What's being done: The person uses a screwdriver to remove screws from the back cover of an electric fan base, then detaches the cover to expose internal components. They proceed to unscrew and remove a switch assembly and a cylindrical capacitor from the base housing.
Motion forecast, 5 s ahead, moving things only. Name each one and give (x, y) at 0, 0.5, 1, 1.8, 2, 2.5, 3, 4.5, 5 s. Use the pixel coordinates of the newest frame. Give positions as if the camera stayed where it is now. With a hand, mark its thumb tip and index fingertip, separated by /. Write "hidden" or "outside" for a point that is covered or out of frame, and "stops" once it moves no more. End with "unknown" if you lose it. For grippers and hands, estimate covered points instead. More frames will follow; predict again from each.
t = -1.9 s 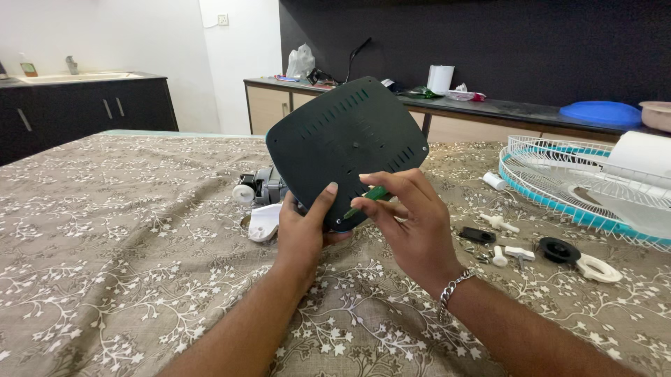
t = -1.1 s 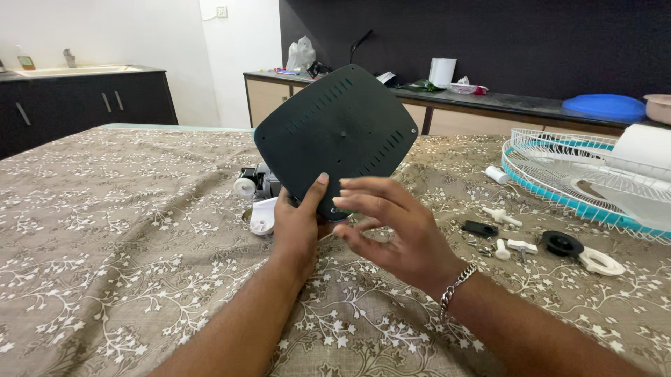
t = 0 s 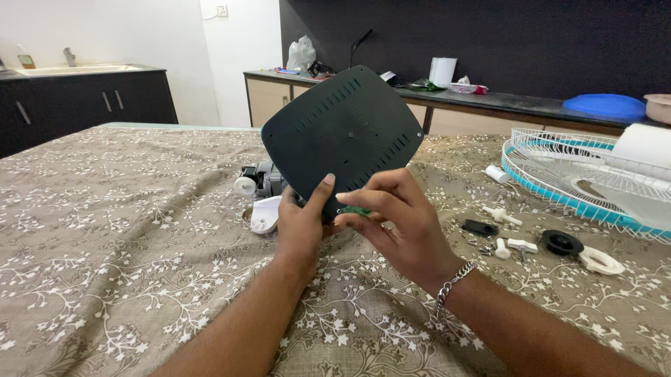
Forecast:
black vented base cover: (343, 140) (344, 142) (345, 142) (343, 142) (345, 141) (343, 144) (343, 143) (374, 161) (380, 171)
teal fan base housing: hidden hidden hidden hidden hidden hidden hidden (311, 163) (324, 168)
green screwdriver: (358, 212) (367, 197) (363, 198) (360, 199) (362, 199) (367, 200) (366, 200) (370, 220) (369, 226)
small silver screw: (419, 134) (421, 137) (421, 138) (418, 137) (420, 137) (417, 139) (417, 138) (436, 176) (437, 197)
left hand: (328, 178)/(320, 180) (330, 178)/(323, 178) (329, 178)/(321, 176) (329, 179)/(323, 178) (331, 178)/(322, 179) (330, 180)/(323, 178) (330, 180)/(320, 177) (350, 194)/(337, 188) (358, 201)/(343, 191)
right hand: (344, 224)/(341, 196) (361, 202)/(358, 180) (370, 206)/(365, 182) (362, 210)/(354, 179) (354, 214)/(347, 191) (356, 209)/(353, 178) (368, 209)/(366, 168) (353, 220)/(364, 242) (351, 240)/(368, 241)

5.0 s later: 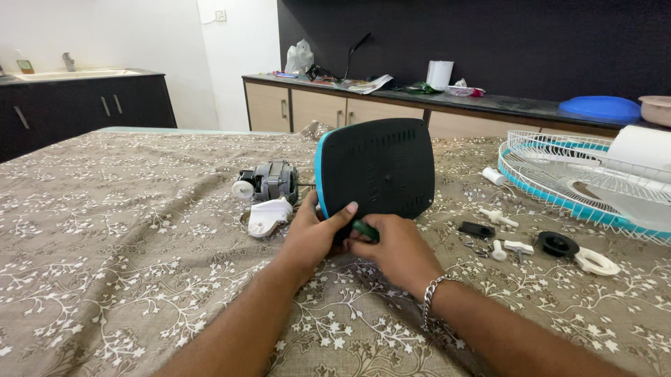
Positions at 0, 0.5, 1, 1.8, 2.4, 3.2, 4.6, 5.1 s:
black vented base cover: (375, 175) (377, 179) (364, 185) (348, 179) (333, 155) (315, 158) (308, 167) (310, 166)
teal fan base housing: (320, 173) (319, 174) (300, 159) hidden hidden hidden hidden hidden
green screwdriver: (364, 229) (359, 230) (391, 212) (488, 210) (422, 204) (428, 191) (392, 208) (408, 228)
small silver screw: (431, 201) (430, 208) (419, 215) (403, 226) (395, 206) (382, 201) hidden hidden
left hand: (353, 205)/(339, 195) (349, 206)/(338, 196) (322, 189)/(322, 183) (296, 179)/(286, 178) (279, 173)/(282, 178) (362, 193)/(357, 194) (364, 201)/(368, 205) (365, 199)/(371, 206)
right hand: (346, 244)/(364, 244) (342, 243)/(353, 243) (379, 232)/(381, 225) (469, 216)/(475, 226) (402, 186)/(390, 203) (453, 179)/(420, 205) (413, 211)/(402, 207) (412, 214)/(384, 223)

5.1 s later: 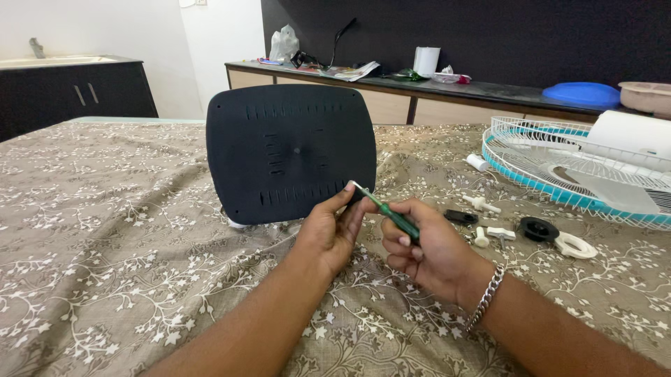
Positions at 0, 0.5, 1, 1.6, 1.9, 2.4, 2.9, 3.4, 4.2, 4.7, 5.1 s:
right hand: (395, 200)/(367, 210) (397, 207)/(381, 217) (396, 207)/(382, 218) (393, 204)/(384, 212) (398, 208)/(385, 222) (384, 215)/(391, 229) (380, 211)/(383, 209) (384, 213)/(390, 210) (387, 215)/(387, 210) (383, 208)/(386, 213) (386, 213)/(395, 212)

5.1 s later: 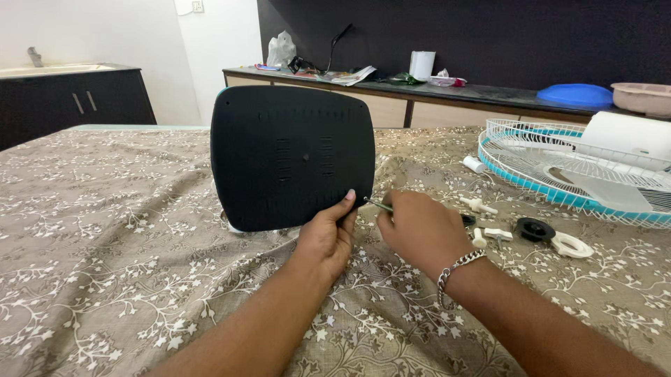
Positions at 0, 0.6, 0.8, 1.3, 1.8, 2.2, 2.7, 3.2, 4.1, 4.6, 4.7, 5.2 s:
black vented base cover: (295, 157) (295, 157) (299, 155) (300, 155) (303, 152) (298, 157) (309, 152) (307, 154) (309, 154) (312, 155) (311, 155) (292, 171)
green screwdriver: (385, 207) (383, 205) (387, 205) (388, 205) (382, 206) (389, 189) (381, 200) (390, 200) (394, 198) (464, 199) (466, 206) (468, 213)
right hand: (384, 214)/(394, 213) (380, 213)/(377, 205) (379, 205)/(395, 224) (382, 208)/(383, 203) (389, 213)/(384, 207) (369, 189)/(393, 209) (377, 203)/(386, 207) (371, 201)/(389, 206) (378, 210)/(382, 199) (442, 213)/(446, 208) (450, 223)/(455, 220) (448, 225)/(452, 221)

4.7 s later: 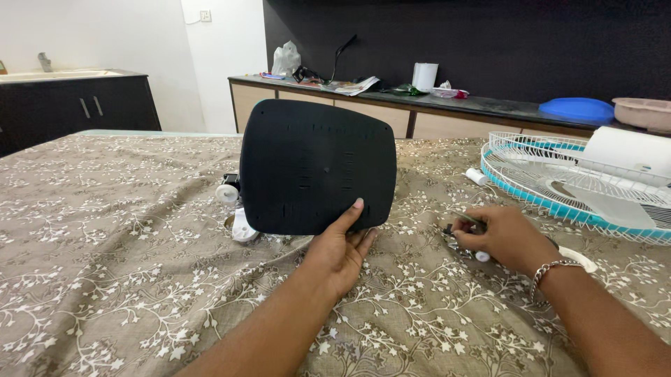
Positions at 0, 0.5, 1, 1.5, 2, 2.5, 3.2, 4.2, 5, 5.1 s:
black vented base cover: (319, 168) (297, 180) (325, 193) (339, 195) (335, 199) (331, 203) (347, 221) (86, 279) (50, 278) (50, 278)
green screwdriver: (472, 221) (474, 228) (428, 210) (413, 199) (418, 209) (423, 212) (432, 236) (426, 207) (441, 188) (429, 191)
left hand: (362, 206)/(359, 204) (355, 203)/(356, 209) (373, 220)/(392, 235) (283, 193)/(241, 173) (280, 193)/(249, 189) (288, 199)/(255, 200) (302, 226)/(296, 215) (59, 347)/(62, 287) (163, 236)/(128, 201) (219, 194)/(194, 180)
right hand: (456, 238)/(461, 235) (454, 240)/(458, 236) (409, 214)/(411, 211) (381, 203)/(405, 200) (376, 214)/(406, 205) (374, 219)/(408, 213) (469, 187)/(437, 195) (403, 206)/(406, 223) (436, 194)/(420, 192) (434, 192)/(415, 185)

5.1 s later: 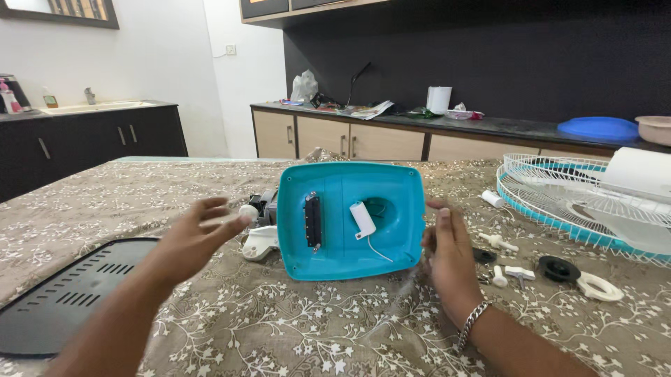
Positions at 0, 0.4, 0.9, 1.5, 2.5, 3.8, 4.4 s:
black vented base cover: (84, 291) (84, 291) (84, 291) (84, 291) (105, 296) (115, 300) (117, 299)
green screwdriver: (440, 218) (392, 231) (390, 261) (483, 208) (462, 252) (460, 256) (466, 252)
left hand: (241, 223)/(219, 210) (312, 209)/(311, 212) (315, 213)/(307, 216) (163, 252)/(123, 245) (110, 276)/(77, 278) (93, 284)/(68, 289) (84, 283)/(64, 288)
right hand: (445, 219)/(427, 212) (394, 250)/(386, 233) (378, 264)/(381, 255) (475, 216)/(470, 221) (469, 275)/(469, 269) (467, 271)/(473, 271) (474, 269)/(478, 272)

